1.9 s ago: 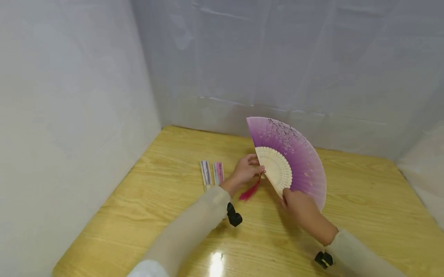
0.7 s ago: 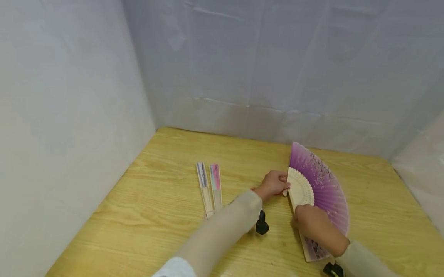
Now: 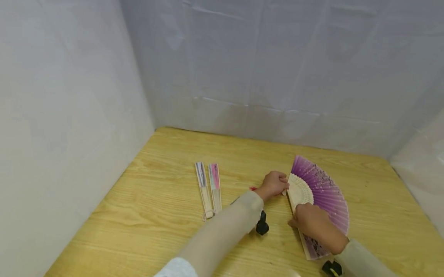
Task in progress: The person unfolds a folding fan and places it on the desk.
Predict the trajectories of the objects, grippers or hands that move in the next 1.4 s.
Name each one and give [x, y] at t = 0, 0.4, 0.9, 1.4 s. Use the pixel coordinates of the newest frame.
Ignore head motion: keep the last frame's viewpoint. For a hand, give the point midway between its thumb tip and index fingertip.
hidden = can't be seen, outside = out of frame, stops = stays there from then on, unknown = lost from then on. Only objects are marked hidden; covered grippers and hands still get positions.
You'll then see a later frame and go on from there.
left hand: [280, 179] [280, 176] [266, 162] [244, 155]
right hand: [286, 220] [284, 215] [264, 210] [238, 197]

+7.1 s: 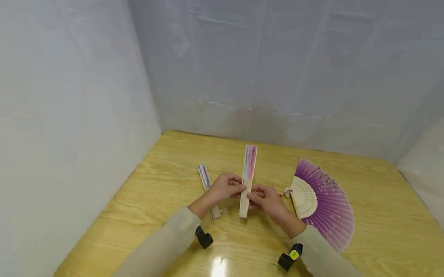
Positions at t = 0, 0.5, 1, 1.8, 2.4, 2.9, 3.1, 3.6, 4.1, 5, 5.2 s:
pink and pale blue folding fan: [248, 181] [249, 177] [249, 170] [249, 164] [250, 162] [248, 160] [249, 161] [252, 163] [254, 164] [256, 167] [257, 169]
left hand: [239, 183] [239, 181] [237, 179] [236, 177] [236, 177] [233, 175] [233, 175] [232, 175] [232, 176] [227, 173] [228, 174]
right hand: [242, 191] [244, 190] [248, 187] [254, 181] [255, 174] [251, 179] [250, 180] [251, 186] [251, 190] [248, 197] [247, 198]

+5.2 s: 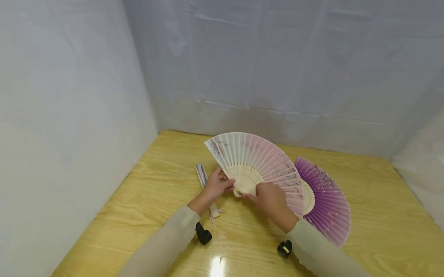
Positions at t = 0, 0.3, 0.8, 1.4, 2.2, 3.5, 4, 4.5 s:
pink and pale blue folding fan: [255, 167] [257, 167] [258, 168] [255, 177] [253, 184] [253, 191] stops
left hand: [226, 172] [224, 169] [227, 166] [226, 165] [223, 169] [213, 159] [197, 162] [197, 168]
right hand: [245, 196] [241, 195] [236, 191] [227, 188] [224, 188] [214, 191] [204, 198] [203, 202]

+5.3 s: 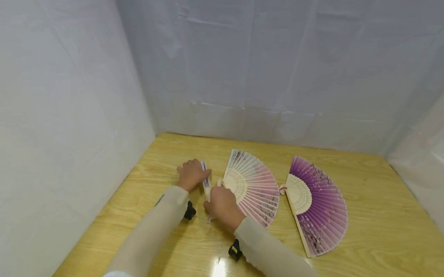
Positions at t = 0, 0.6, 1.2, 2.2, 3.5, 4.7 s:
white folding fan with red blossoms: [207, 188] [214, 188] [218, 191] [224, 194] [233, 176] [240, 160]
left hand: [199, 168] [205, 166] [211, 166] [217, 176] [221, 168] [224, 170]
right hand: [205, 200] [211, 199] [213, 201] [222, 203] [234, 190] [247, 174]

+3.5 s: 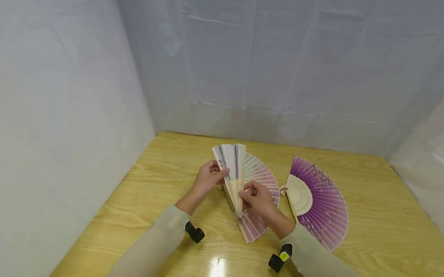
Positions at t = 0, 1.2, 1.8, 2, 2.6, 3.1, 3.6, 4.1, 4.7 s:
white folding fan with red blossoms: [233, 176] [240, 161] [239, 161] [240, 162] [238, 161] [234, 154] [233, 148] [233, 149] [221, 147]
left hand: [221, 168] [224, 170] [220, 170] [219, 170] [216, 168] [210, 165] [210, 162] [208, 161] [191, 154]
right hand: [234, 190] [248, 175] [244, 183] [245, 185] [246, 185] [243, 179] [239, 180] [240, 182] [242, 187]

